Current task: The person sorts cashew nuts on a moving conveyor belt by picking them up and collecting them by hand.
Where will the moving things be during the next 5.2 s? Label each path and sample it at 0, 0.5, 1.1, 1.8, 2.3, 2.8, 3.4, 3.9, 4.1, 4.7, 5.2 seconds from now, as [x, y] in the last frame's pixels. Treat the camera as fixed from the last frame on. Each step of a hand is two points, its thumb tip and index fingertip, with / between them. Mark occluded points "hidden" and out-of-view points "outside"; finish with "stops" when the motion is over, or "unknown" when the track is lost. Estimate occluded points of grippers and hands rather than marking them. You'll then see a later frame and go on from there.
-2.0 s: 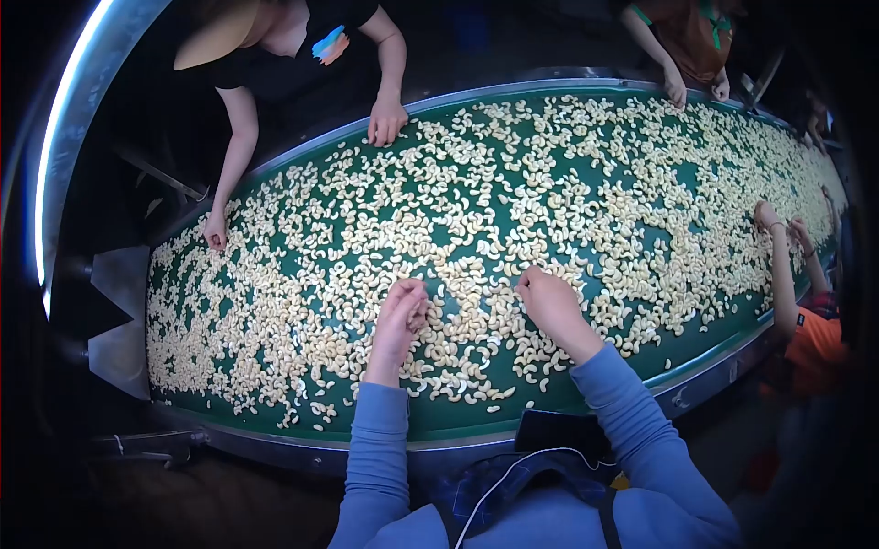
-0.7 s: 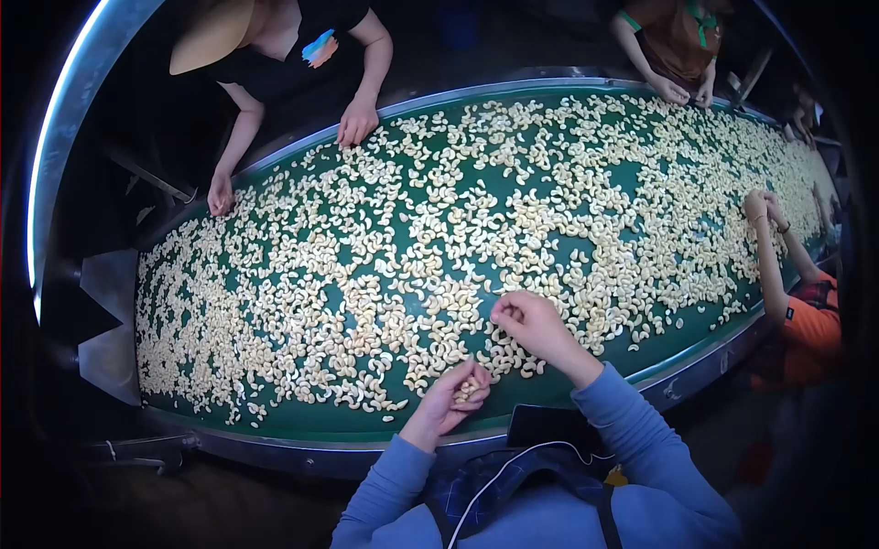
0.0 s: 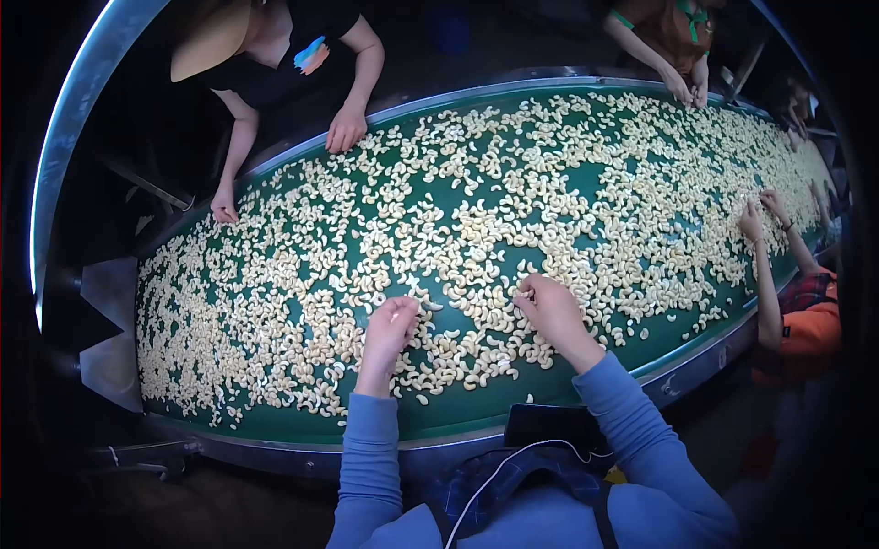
handful of cashews: [409, 327] [469, 367] hidden hidden hidden hidden [771, 351] [733, 392] hidden hidden hidden
left hand: [408, 306]/[411, 309] [472, 338]/[478, 360] [530, 332]/[523, 337] [527, 302]/[517, 307] [561, 286]/[551, 290] [688, 301]/[684, 300] [622, 281]/[620, 274] [647, 256]/[643, 249] [655, 252]/[650, 249] [683, 240]/[678, 241] [706, 228]/[701, 231]
right hand: [519, 298]/[528, 294] [540, 290]/[544, 291] [542, 286]/[545, 280] [634, 303]/[629, 316] [654, 315]/[648, 326] [661, 295]/[651, 296] [780, 343]/[777, 341] [727, 385]/[731, 385] [753, 363]/[754, 362] [793, 326]/[795, 323] [797, 261]/[796, 254]

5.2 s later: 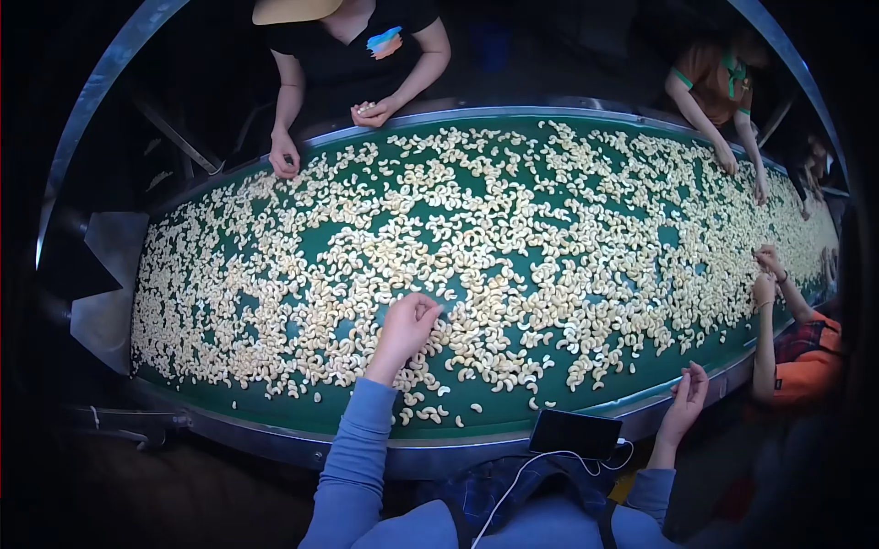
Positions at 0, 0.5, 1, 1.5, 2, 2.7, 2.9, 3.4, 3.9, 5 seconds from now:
left hand: [436, 308]/[433, 310] [488, 294]/[483, 303] [555, 293]/[553, 299] [601, 265]/[593, 268] [599, 282]/[596, 285] [641, 267]/[632, 269] [642, 271]/[631, 271] [733, 297]/[731, 304] [737, 289]/[734, 280] [739, 279]/[736, 279]
right hand: [687, 376]/[691, 364] [675, 348]/[671, 344] [685, 344]/[682, 341] [699, 338]/[696, 335] [713, 331]/[710, 328] [729, 322]/[726, 320] [732, 318]/[729, 315] [721, 309]/[718, 309] [759, 301]/[756, 295] [753, 272]/[753, 266]

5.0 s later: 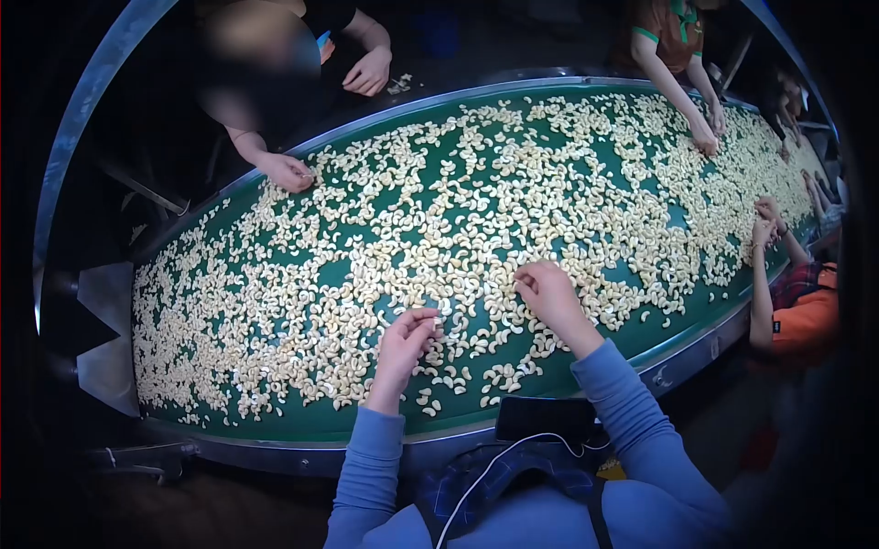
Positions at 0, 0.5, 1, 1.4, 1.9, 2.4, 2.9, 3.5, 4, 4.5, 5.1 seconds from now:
handful of cashews: hidden hidden hidden hidden hidden [625, 298] [628, 265] [635, 230] [637, 221] [619, 205] [704, 241]
left hand: [434, 319]/[439, 317] [475, 279]/[470, 286] [436, 272]/[425, 277] [442, 273]/[436, 274] [480, 300]/[479, 305] [624, 277]/[629, 292] [640, 258]/[634, 259] [645, 222]/[641, 225] [636, 201]/[632, 201] [613, 177]/[613, 183] [694, 216]/[700, 223]
right hand: [521, 290]/[523, 279] [559, 282]/[560, 280] [565, 268]/[568, 263] [652, 298]/[645, 299] [665, 288]/[661, 295] [654, 251]/[656, 247] [647, 241]/[646, 241] [642, 222]/[640, 218] [635, 216]/[635, 206] [710, 218]/[707, 220] [742, 235]/[736, 240]

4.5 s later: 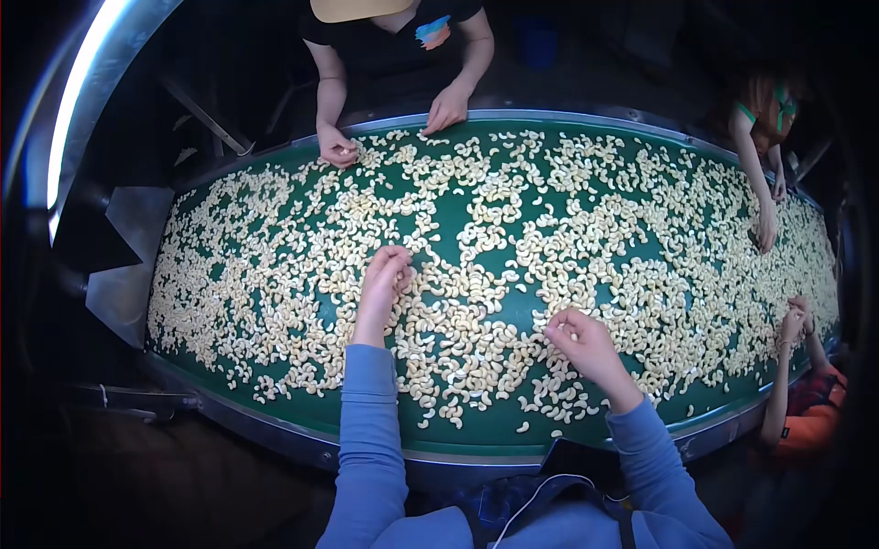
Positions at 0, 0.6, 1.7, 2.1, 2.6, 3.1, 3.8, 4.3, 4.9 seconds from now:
handful of cashews: [401, 279] [519, 359] [623, 391] [643, 387] [657, 387] [671, 386] [670, 383] hidden hidden
left hand: [400, 245]/[408, 252] [512, 321]/[531, 331] [623, 353]/[628, 384] [647, 355]/[650, 375] [670, 356]/[661, 355] [672, 357]/[674, 373] [681, 367]/[674, 367] [766, 357]/[764, 355] [742, 313]/[742, 311]
right hand: [547, 331]/[550, 330] [607, 374]/[598, 374] [667, 336]/[668, 332] [692, 338]/[689, 338] [702, 330]/[697, 330] [699, 338]/[695, 334] [685, 381]/[683, 373] [747, 348]/[743, 357] [802, 364]/[798, 367]

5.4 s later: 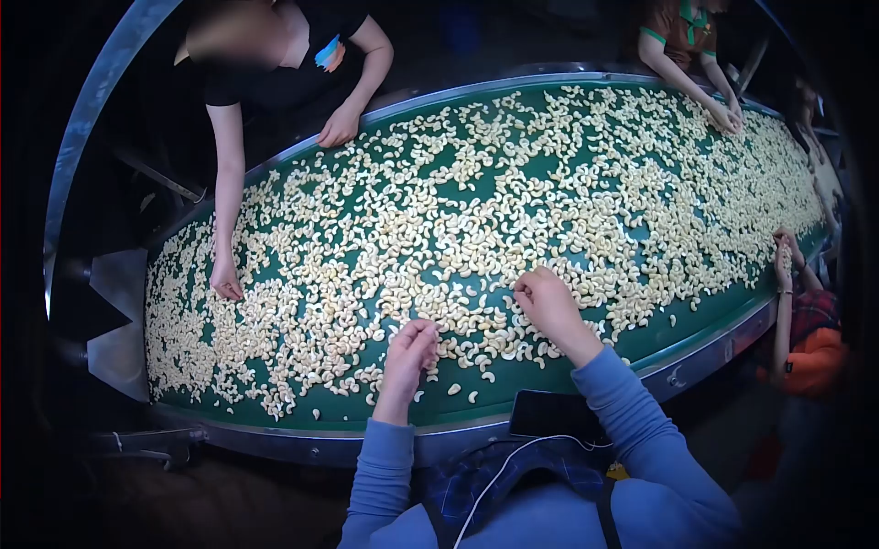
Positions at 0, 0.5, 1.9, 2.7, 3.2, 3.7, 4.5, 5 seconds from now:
handful of cashews: hidden hidden hidden hidden [588, 354] [580, 350] [744, 294] [751, 277]
left hand: [429, 327]/[435, 325] [486, 294]/[481, 295] [595, 273]/[588, 270] [604, 317]/[594, 319] [576, 325]/[584, 331] [575, 325]/[574, 328] [738, 272]/[746, 284] [740, 230]/[733, 233]
right hand: [519, 296]/[524, 293] [518, 291]/[517, 283] [656, 261]/[655, 262] [636, 246]/[635, 242] [640, 301]/[639, 299] [715, 269]/[713, 283] [746, 261]/[744, 258] [749, 227]/[747, 231]

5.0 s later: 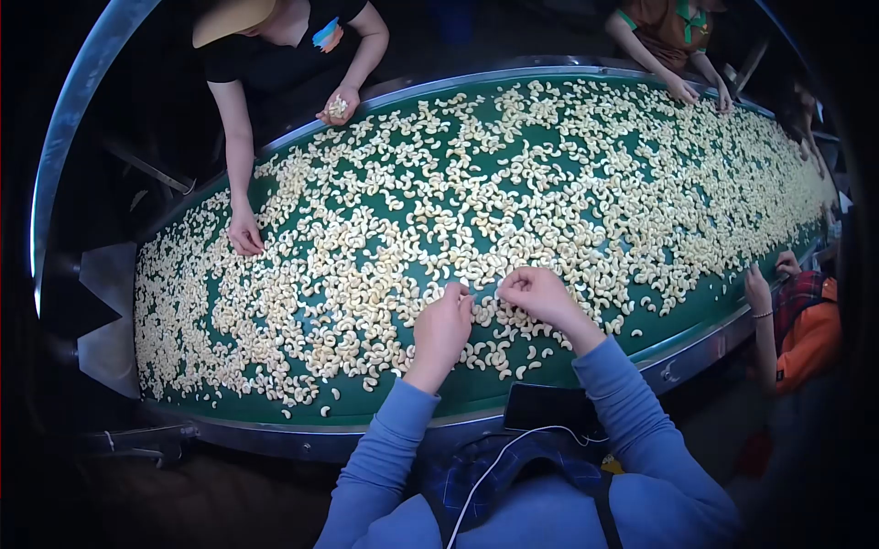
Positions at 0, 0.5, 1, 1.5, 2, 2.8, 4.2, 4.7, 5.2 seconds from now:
handful of cashews: [451, 376] [481, 353] [511, 329] [539, 318] [569, 295] [613, 258] hidden hidden hidden
small bunch of cashews: hidden [525, 322] [598, 253] [609, 230] [600, 237] [657, 265] hidden hidden hidden
left hand: [472, 299]/[460, 301] [491, 309]/[492, 320] [510, 299]/[523, 310] [539, 278]/[544, 300] [566, 243]/[558, 243] [613, 235]/[613, 238] [754, 320]/[750, 288] [761, 312]/[758, 286] [770, 299]/[765, 282]
right hand: [507, 291]/[509, 296] [523, 324]/[528, 320] [586, 260]/[588, 262] [596, 239]/[597, 236] [588, 248]/[588, 244] [652, 246]/[640, 254] [758, 257]/[757, 268] [769, 256]/[766, 264] [776, 253]/[773, 260]

